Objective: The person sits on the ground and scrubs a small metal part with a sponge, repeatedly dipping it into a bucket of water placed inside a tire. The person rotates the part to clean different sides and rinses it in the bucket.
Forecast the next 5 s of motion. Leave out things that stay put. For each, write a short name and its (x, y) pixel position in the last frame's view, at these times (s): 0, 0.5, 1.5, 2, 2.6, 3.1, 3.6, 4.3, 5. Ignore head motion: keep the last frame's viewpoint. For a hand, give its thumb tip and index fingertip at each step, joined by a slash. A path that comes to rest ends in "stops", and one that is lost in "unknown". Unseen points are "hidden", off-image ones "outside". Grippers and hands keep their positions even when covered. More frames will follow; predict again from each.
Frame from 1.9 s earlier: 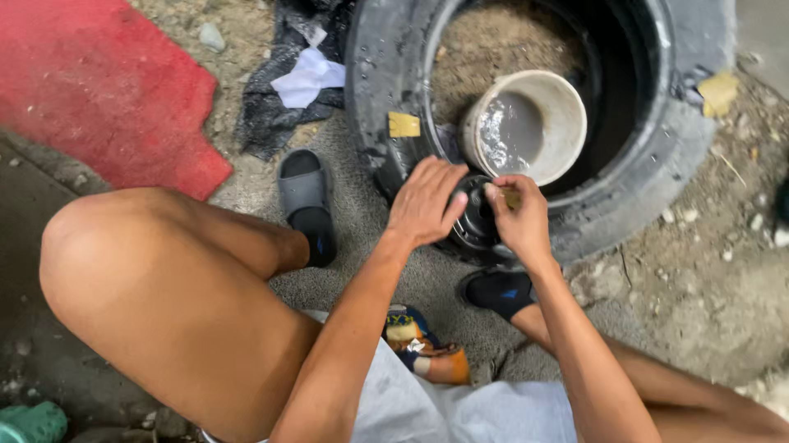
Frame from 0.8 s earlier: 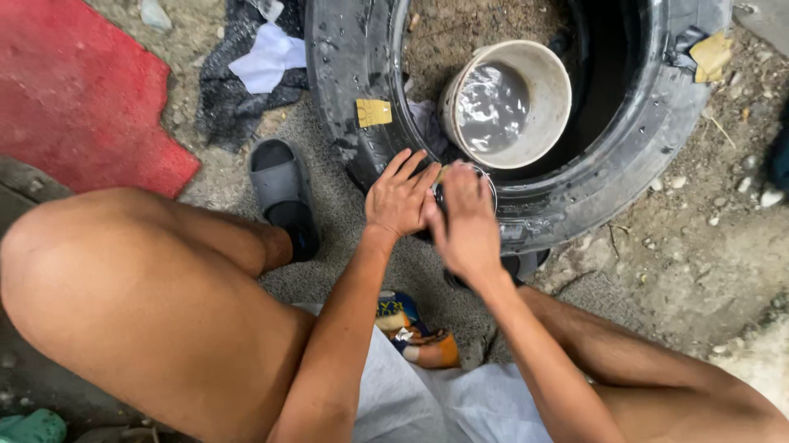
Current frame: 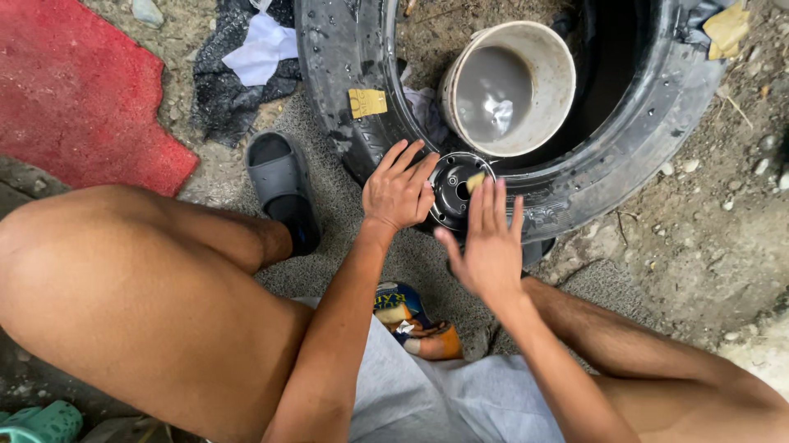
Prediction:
round black metal part: (461, 191) (459, 189) (456, 188) (459, 189) (456, 189) (448, 185) (448, 184) (451, 176) (467, 181)
small yellow scrubbing pad: (476, 182) (475, 187) (463, 177) (442, 195) (470, 207) hidden hidden hidden hidden
left hand: (427, 183)/(433, 154) (426, 182)/(432, 155) (424, 184)/(430, 154) (424, 183)/(431, 154) (422, 183)/(429, 152) (415, 179)/(421, 150) (413, 180)/(419, 149) (418, 171)/(424, 143) (455, 208)/(467, 142)
right hand: (440, 231)/(486, 187) (450, 223)/(481, 185) (441, 209)/(459, 168) (420, 229)/(436, 186) (443, 241)/(479, 198) (427, 226)/(469, 186) (424, 223)/(469, 186) (458, 216)/(464, 192) (515, 153)/(502, 187)

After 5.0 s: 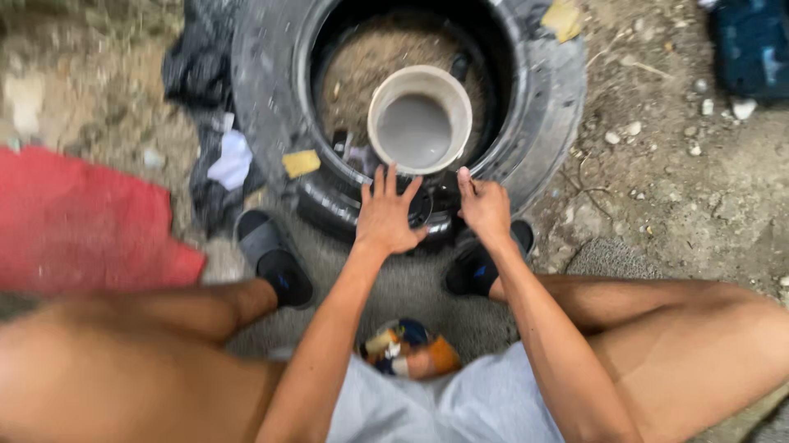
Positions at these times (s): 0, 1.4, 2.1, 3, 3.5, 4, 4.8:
round black metal part: (428, 207) hidden hidden (355, 201) (379, 223) (380, 234) (386, 246)
small yellow scrubbing pad: hidden (494, 146) (487, 143) hidden hidden hidden (382, 136)
left hand: (425, 233)/(416, 175) (418, 164)/(391, 126) (404, 173)/(419, 141) (365, 238)/(355, 228) (401, 248)/(393, 205) (405, 263)/(403, 206) (424, 268)/(411, 231)
right hand: (458, 170)/(463, 203) (502, 145)/(506, 148) (495, 143)/(501, 147) (487, 123)/(494, 125) (409, 156)/(417, 148) (405, 161)/(405, 159) (381, 135)/(377, 129)

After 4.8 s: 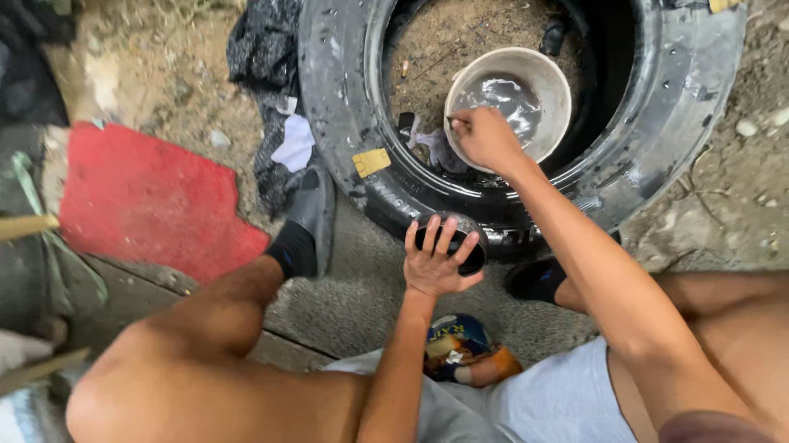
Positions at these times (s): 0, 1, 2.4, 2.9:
round black metal part: (449, 242) (457, 255) (457, 253) (453, 219)
small yellow scrubbing pad: (452, 122) (490, 245) (495, 216) (504, 171)
left hand: (487, 267)/(479, 232) (500, 282)/(488, 250) (498, 276)/(477, 247) (486, 251)/(475, 226)
right hand: (452, 121)/(448, 113) (487, 242)/(487, 233) (496, 203)/(499, 205) (496, 168)/(497, 166)

